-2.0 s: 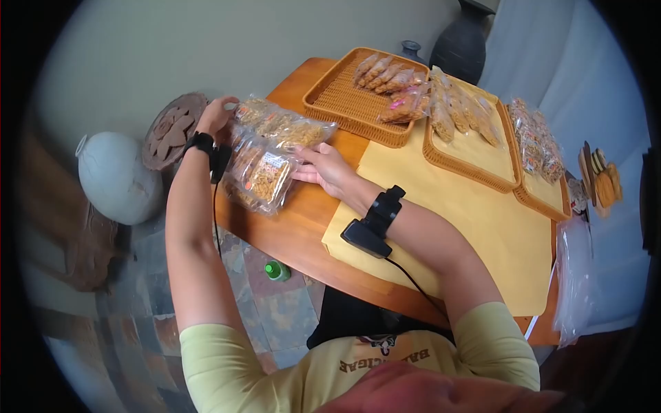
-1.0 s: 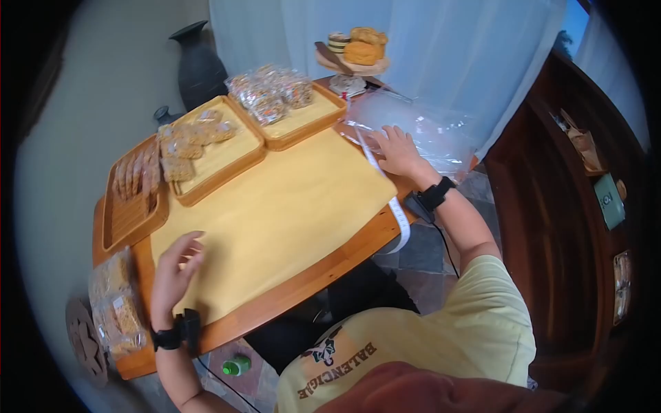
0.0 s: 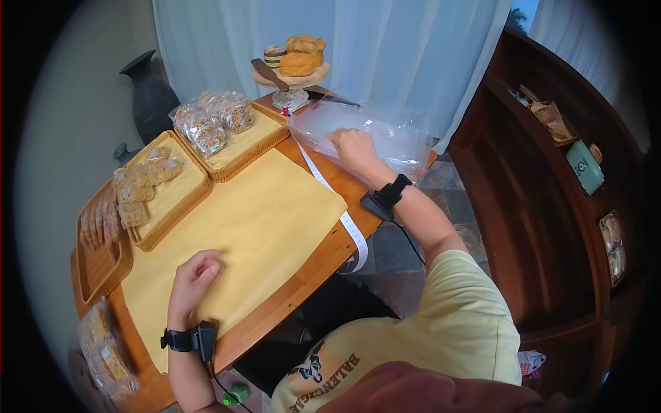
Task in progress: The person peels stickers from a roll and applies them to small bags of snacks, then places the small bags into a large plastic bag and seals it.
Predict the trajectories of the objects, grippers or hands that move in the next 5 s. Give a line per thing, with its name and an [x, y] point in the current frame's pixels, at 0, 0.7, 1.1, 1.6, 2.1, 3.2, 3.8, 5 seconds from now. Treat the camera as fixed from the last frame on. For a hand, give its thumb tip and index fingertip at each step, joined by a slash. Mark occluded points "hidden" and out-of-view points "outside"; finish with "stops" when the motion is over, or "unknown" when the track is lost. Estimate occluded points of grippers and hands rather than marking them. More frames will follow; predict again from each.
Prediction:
large clear plastic bag: [364, 136] [233, 225] [202, 217] [206, 239] [202, 244] [200, 253] [206, 256] [211, 255]
small white sticker: hidden [212, 219] hidden hidden hidden [169, 238] [179, 239] hidden
left hand: [217, 266]/[220, 256] [199, 250]/[193, 234] [167, 246]/[173, 238] [190, 249]/[180, 237] [181, 248]/[178, 236] [171, 243]/[173, 238] [172, 244]/[177, 243] [179, 249]/[180, 241]
right hand: [334, 145]/[331, 143] [234, 299]/[217, 279] [224, 198]/[210, 170] [178, 234]/[159, 215] [183, 242]/[167, 226] [178, 240]/[172, 229] [179, 237]/[177, 232] [185, 232]/[180, 225]

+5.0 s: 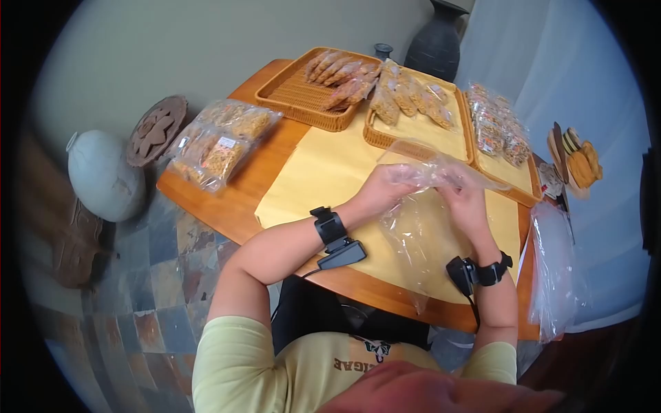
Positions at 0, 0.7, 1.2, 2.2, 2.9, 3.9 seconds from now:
large clear plastic bag: [426, 217] [433, 212] [426, 187] [421, 178] stops
small white sticker: hidden hidden [431, 207] [328, 261] hidden [163, 137]
left hand: [418, 185]/[422, 180] [422, 174]/[426, 173] [410, 152]/[397, 123] [319, 262]/[321, 258] [175, 172]/[170, 172] [159, 137]/[158, 139]
right hand: [436, 182]/[435, 171] [451, 167]/[445, 167] [439, 200]/[437, 199] [330, 257]/[334, 255] [361, 274]/[352, 256] [370, 254]/[365, 244]

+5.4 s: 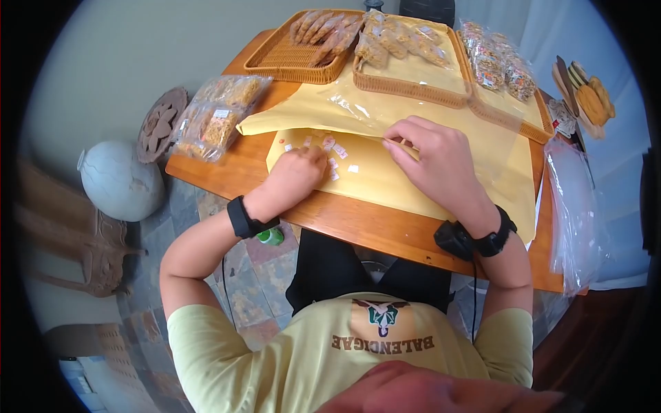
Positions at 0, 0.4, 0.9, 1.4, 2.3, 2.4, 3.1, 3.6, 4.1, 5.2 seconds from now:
large clear plastic bag: [423, 116] [423, 116] [429, 136] [418, 130] [435, 147] [437, 150] [435, 150] [437, 154] [443, 151] [420, 145]
yellow paper sheet: [398, 122] [398, 127] [406, 161] stops
left hand: [323, 168]/[324, 156] [301, 168]/[306, 154] [301, 201]/[317, 172] [345, 104]/[332, 89] [372, 98]/[362, 102] [375, 103]/[363, 106] [388, 119]/[389, 112] [400, 127]/[407, 115] [410, 123]/[412, 123] [409, 119]/[412, 120]
right hand: [394, 143]/[395, 142] [390, 153]/[394, 146] [467, 184]/[465, 149] [498, 166]/[501, 152] [496, 183]/[487, 179] [496, 186]/[486, 183] [489, 186]/[481, 186] [479, 186]/[476, 184] [491, 175]/[485, 176] [421, 126]/[421, 116]

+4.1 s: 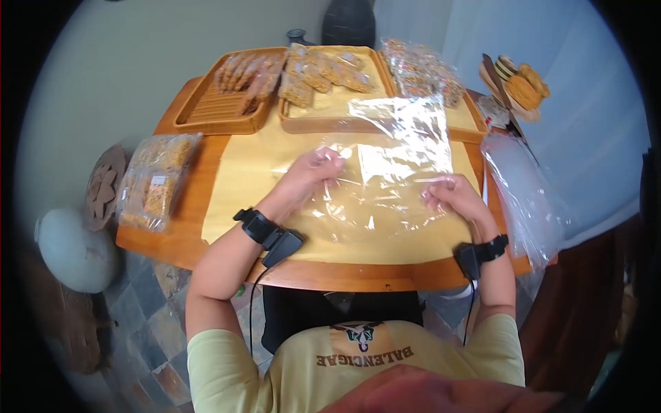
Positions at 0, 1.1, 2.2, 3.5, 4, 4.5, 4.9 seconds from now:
large clear plastic bag: [380, 176] [353, 177] [353, 180] [353, 183] [357, 178] [361, 191] [361, 191]
small white sticker: hidden hidden hidden [358, 156] [366, 155] [321, 197] [293, 229]
left hand: [342, 162]/[344, 160] [340, 159]/[344, 158] [343, 164]/[344, 163] [346, 162]/[351, 160] [334, 153]/[333, 142] [321, 210]/[315, 193] [287, 236]/[283, 229]
right hand: [431, 190]/[426, 192] [353, 163]/[352, 153] [356, 164]/[355, 160] [363, 161]/[365, 156] [369, 149]/[366, 147] [329, 199]/[324, 199] [299, 232]/[296, 229]

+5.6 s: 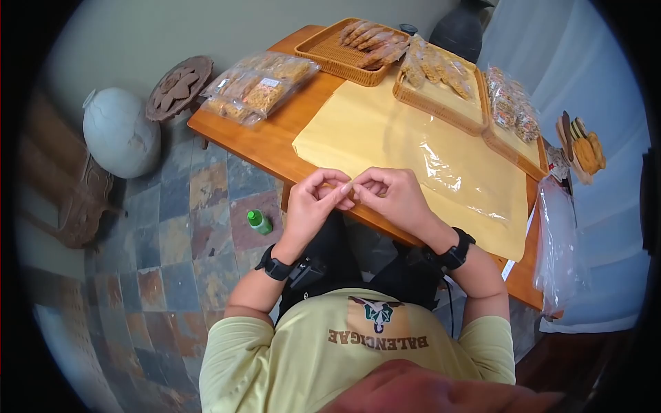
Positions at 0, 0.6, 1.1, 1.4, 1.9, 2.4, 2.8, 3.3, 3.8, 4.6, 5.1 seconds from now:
yellow paper sheet: [413, 157] [410, 155] [412, 149] [419, 138] [425, 142] [419, 152] [423, 150] [434, 138] [433, 139] [432, 134] [420, 153]
small white sticker: [351, 187] hidden hidden hidden hidden [353, 164] [369, 158] [378, 153] hidden hidden hidden
left hand: [345, 182]/[347, 178] [291, 174]/[289, 174] [311, 170]/[309, 168] [323, 147]/[323, 144] [324, 147]/[325, 143] [354, 162]/[354, 159] [365, 150]/[367, 139] [373, 152]/[377, 142] [356, 160]/[360, 148] [345, 180]/[348, 173] [358, 194]/[358, 184]
right hand: [356, 188]/[358, 187] [362, 192]/[365, 173] [384, 165]/[385, 156] [395, 155]/[400, 150] [405, 154]/[408, 152] [390, 168]/[387, 158] [384, 188]/[388, 175] [380, 158]/[383, 152] [390, 161]/[392, 160] [394, 159]/[396, 155] [390, 197]/[383, 167]

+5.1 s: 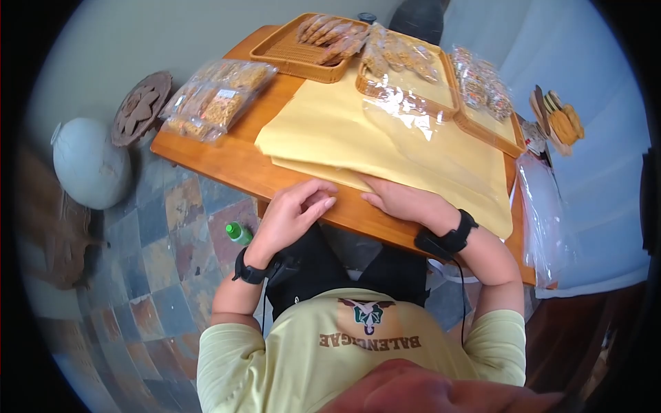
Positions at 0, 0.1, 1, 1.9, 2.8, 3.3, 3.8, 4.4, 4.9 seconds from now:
large clear plastic bag: [423, 129] [423, 129] [434, 147] [475, 168] [468, 175] [468, 188] [463, 181] [471, 184] [482, 189]
yellow paper sheet: [390, 145] [402, 167] stops
small snack bag with colorful label: [474, 94] [474, 94] [474, 94] [474, 94] [474, 94] [468, 93] [478, 74] [437, 162] [469, 175]
left hand: [330, 202]/[329, 191] [334, 211]/[334, 200] [384, 132]/[366, 126] [439, 168]/[446, 169] [476, 100]/[478, 95] [470, 97]/[455, 82] [466, 60]/[459, 55] [427, 147]/[421, 142] [440, 176]/[459, 162]
right hand: [365, 198]/[353, 168] [371, 221]/[358, 190] [488, 184]/[491, 169] [538, 222]/[542, 208] [448, 163]/[456, 171] [437, 181]/[442, 186] [439, 179]/[444, 184] [436, 186]/[443, 189] [447, 178]/[453, 182]

